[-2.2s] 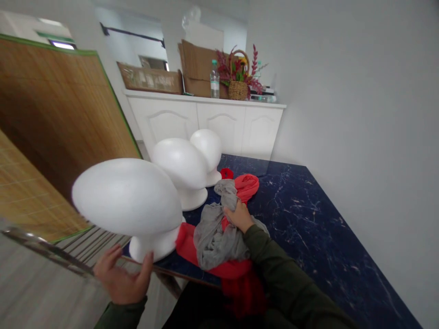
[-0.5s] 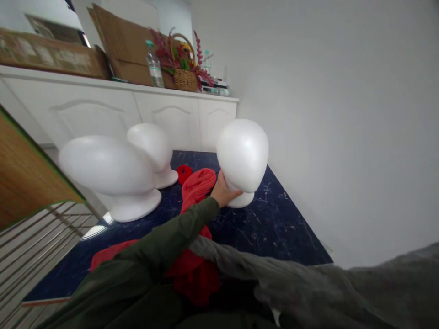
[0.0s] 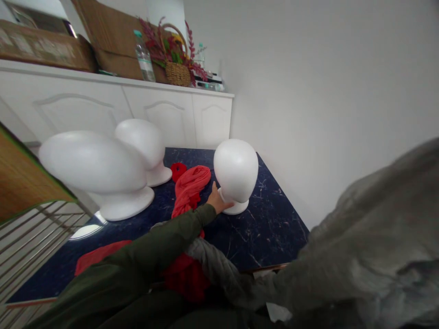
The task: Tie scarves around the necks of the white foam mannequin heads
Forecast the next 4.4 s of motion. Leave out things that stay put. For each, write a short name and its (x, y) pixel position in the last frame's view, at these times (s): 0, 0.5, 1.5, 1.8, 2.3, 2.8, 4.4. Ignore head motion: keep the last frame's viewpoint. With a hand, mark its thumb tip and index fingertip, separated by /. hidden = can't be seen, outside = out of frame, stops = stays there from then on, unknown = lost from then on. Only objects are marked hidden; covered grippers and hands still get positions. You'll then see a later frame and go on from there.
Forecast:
white foam mannequin head: (233, 166) (232, 175) stops
gray scarf: hidden (272, 204) (233, 174) (241, 135) (256, 190) (232, 213) (229, 212)

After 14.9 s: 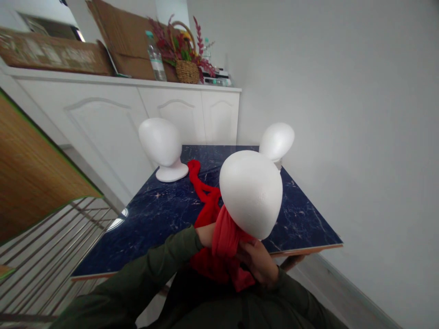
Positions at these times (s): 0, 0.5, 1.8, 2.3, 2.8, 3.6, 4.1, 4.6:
white foam mannequin head: (250, 195) (250, 195) (298, 170) (293, 163) stops
coral pink scarf: (227, 242) (232, 241) (269, 204) (275, 192) stops
red scarf: (207, 199) (207, 199) (207, 199) (207, 199) (204, 197) (191, 220) (206, 215) (214, 207)
right hand: (240, 241)/(235, 239) (226, 253)/(241, 256) (279, 208)/(284, 198) (283, 197)/(291, 191) (274, 205)/(275, 205) (197, 233)/(195, 232) (219, 193)/(216, 198) (211, 198)/(206, 205)

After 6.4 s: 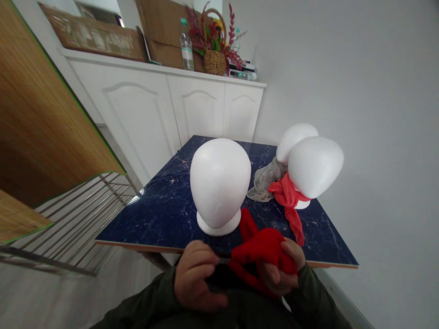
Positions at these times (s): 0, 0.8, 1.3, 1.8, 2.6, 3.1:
red scarf: (262, 251) (240, 266) (235, 139) (257, 206) (218, 241) (217, 239)
left hand: (232, 301)/(232, 255) (166, 289)/(184, 266) (114, 80)/(137, 73) (178, 139)/(181, 139) (212, 239)/(214, 245) unknown
right hand: (274, 241)/(264, 285) (313, 272)/(276, 255) (312, 177)/(301, 170) (252, 190)/(253, 187) (233, 228)/(227, 227) (230, 222)/(224, 224)

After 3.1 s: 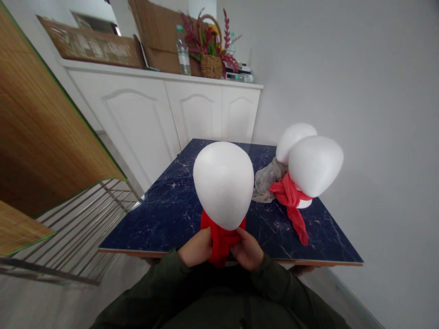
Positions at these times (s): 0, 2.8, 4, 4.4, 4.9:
white foam mannequin head: (224, 186) hidden (353, 216) stops
red scarf: (221, 241) hidden (317, 246) stops

